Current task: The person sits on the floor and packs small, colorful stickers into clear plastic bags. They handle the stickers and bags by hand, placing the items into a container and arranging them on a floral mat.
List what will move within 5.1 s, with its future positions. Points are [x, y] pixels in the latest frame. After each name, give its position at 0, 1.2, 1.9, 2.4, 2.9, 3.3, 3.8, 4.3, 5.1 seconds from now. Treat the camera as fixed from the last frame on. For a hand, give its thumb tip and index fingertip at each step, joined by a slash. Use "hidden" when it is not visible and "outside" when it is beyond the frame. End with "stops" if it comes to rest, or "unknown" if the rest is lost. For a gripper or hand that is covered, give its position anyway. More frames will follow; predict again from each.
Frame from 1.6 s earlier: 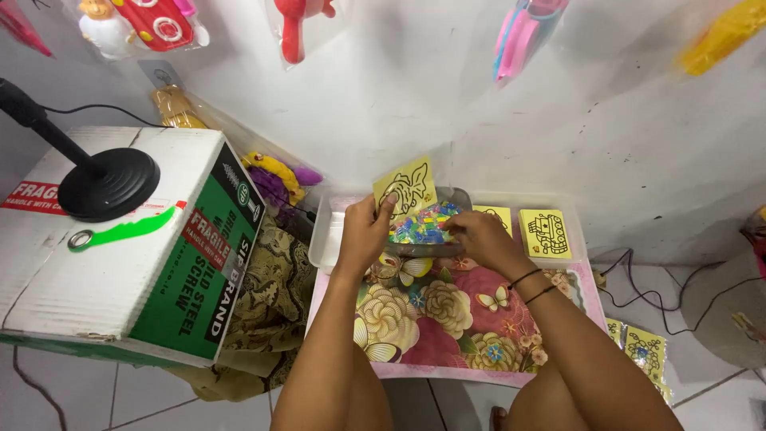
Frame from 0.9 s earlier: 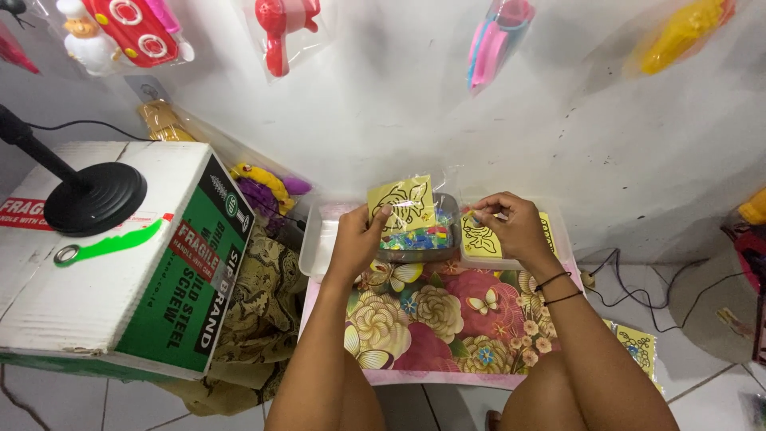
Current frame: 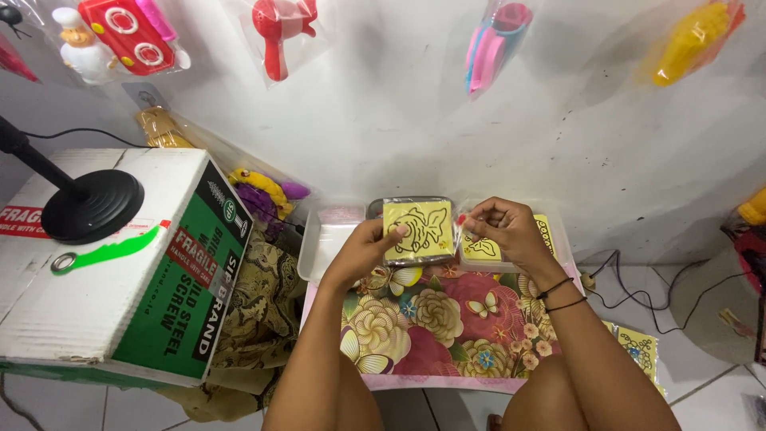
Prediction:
pinch of small colorful stickers: [463, 220] [474, 221] [471, 228] [460, 223] [440, 228] stops
left hand: [402, 228]/[395, 245] [392, 218]/[392, 233] [399, 228]/[401, 240] [404, 243]/[407, 238] [420, 247]/[420, 237] [417, 241]/[414, 239] [419, 241]/[413, 246] [418, 241]/[413, 248] [419, 242]/[416, 241]
right hand: [468, 222]/[472, 217] [483, 219]/[485, 199] [477, 222]/[481, 203] [473, 224]/[477, 201] [460, 230]/[466, 205] [461, 227]/[464, 201] [458, 231]/[461, 206] [458, 234]/[462, 204] [459, 230]/[466, 202]

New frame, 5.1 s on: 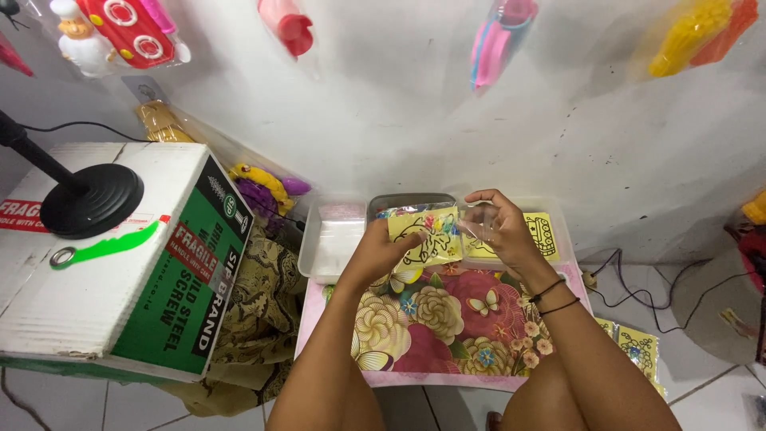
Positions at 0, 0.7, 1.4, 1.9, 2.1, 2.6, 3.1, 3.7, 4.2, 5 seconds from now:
yellow fish picture card in a clear plastic bag: [427, 236] [438, 248] [444, 251] [442, 250] [440, 250] [441, 243] [441, 244] [436, 241] [396, 199] [401, 201]
pinch of small colorful stickers: [439, 224] [438, 232] [435, 236] [434, 235] [430, 234] [432, 233] [434, 233] [423, 228] [378, 193] [383, 196]
left hand: [421, 240]/[418, 239] [420, 244]/[420, 246] [419, 249]/[420, 252] [421, 247]/[421, 247] [418, 245]/[418, 245] [422, 241]/[421, 243] [422, 241]/[421, 247] [419, 241]/[417, 247] [380, 204]/[383, 214] [385, 205]/[387, 215]
right hand: [462, 228]/[469, 200] [461, 232]/[468, 236] [455, 239]/[474, 244] [455, 242]/[472, 246] [462, 249]/[476, 249] [469, 236]/[486, 248] [454, 245]/[460, 238] [447, 235]/[458, 238] [471, 260]/[496, 267] [453, 267]/[463, 274]

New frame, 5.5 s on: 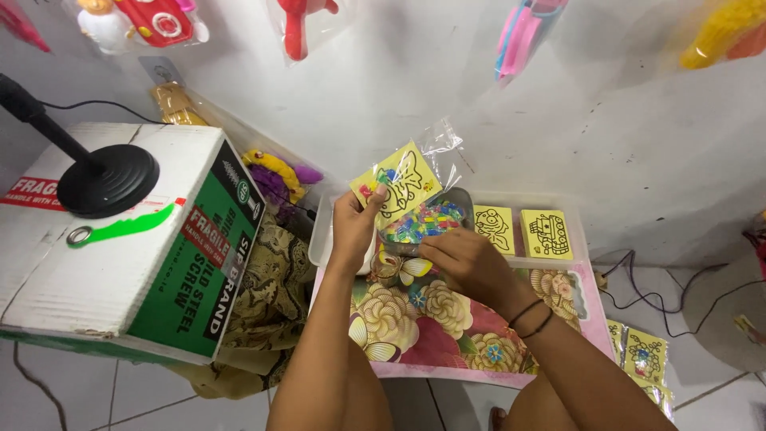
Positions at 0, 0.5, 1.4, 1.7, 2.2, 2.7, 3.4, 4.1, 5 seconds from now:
pinch of small colorful stickers: [378, 181] [387, 184] [392, 184] [393, 184] [393, 186] [393, 186] [388, 184] [393, 188] [393, 188]
left hand: [382, 189]/[384, 199] [393, 192]/[390, 209] [394, 193]/[394, 208] [394, 194]/[393, 212] [395, 195]/[394, 210] [397, 195]/[392, 215] stops
right hand: [437, 247]/[420, 249] [401, 273]/[381, 261] [398, 274]/[379, 266] [395, 271]/[380, 265] [396, 268]/[383, 259] [394, 265]/[384, 259] [407, 253]/[403, 239] [453, 267]/[437, 262] [439, 271]/[432, 276]

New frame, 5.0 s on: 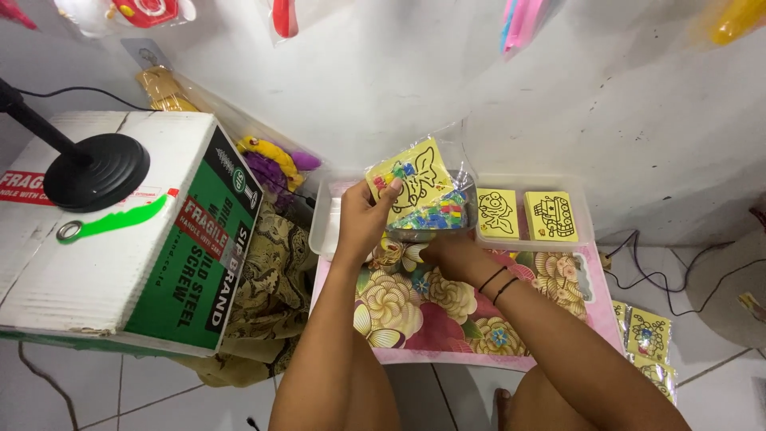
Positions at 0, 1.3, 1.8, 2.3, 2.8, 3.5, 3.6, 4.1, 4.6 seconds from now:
right hand: [442, 257]/[435, 263] [446, 258]/[443, 260] [452, 264]/[454, 265] [454, 258]/[451, 251] [446, 259]/[445, 256] [452, 260]/[450, 258] [455, 261]/[453, 262] [446, 263]/[445, 263] [440, 257]/[442, 255]

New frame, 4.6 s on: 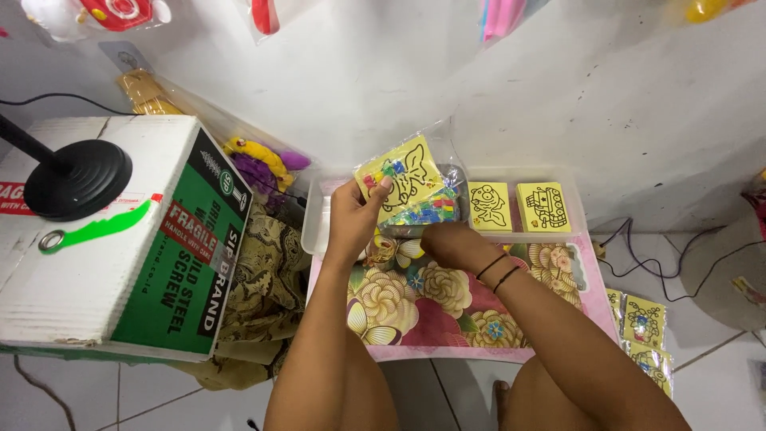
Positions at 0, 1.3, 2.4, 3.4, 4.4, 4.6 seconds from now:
right hand: [436, 252]/[438, 249] [443, 255]/[439, 253] [438, 261]/[435, 265] [443, 256]/[440, 254] [438, 248]/[435, 247] [459, 221]/[456, 215]

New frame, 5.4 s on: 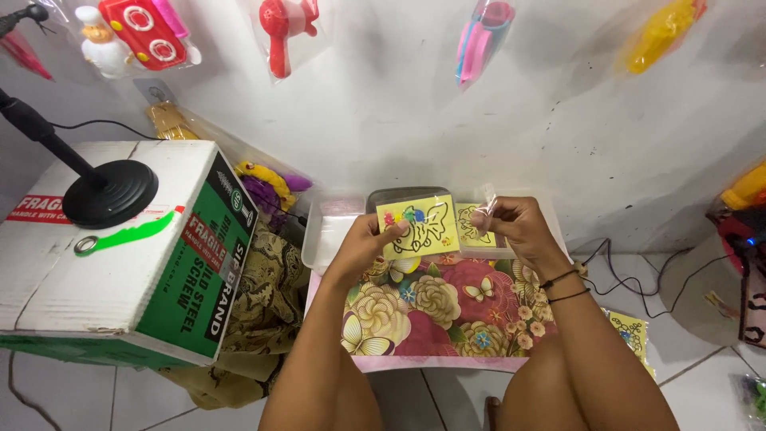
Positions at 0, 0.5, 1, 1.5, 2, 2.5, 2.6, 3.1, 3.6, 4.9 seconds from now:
yellow fish picture card in a clear plastic bag: [419, 226] [439, 244] [448, 258] [443, 257] [439, 261] [428, 248] [425, 243] [423, 211] [457, 201] [457, 255]
pinch of small colorful stickers: [407, 215] [425, 231] [434, 244] [428, 245] [421, 252] [412, 240] [410, 234] [407, 202] [450, 207] [451, 262]
left hand: [403, 225]/[401, 234] [417, 240]/[418, 247] [430, 261]/[428, 256] [420, 264]/[417, 254] [418, 265]/[415, 254] [414, 258]/[409, 251] [414, 253]/[409, 248] [413, 219]/[402, 218] [437, 215]/[438, 211] [427, 241]/[414, 204]
right hand: [475, 222]/[481, 221] [465, 247]/[463, 222] [466, 263]/[466, 254] [471, 273]/[466, 263] [467, 267]/[451, 269] [517, 178]/[482, 227] [521, 180]/[487, 230] [507, 217]/[498, 200] [484, 202]/[520, 134] [478, 243]/[468, 199]

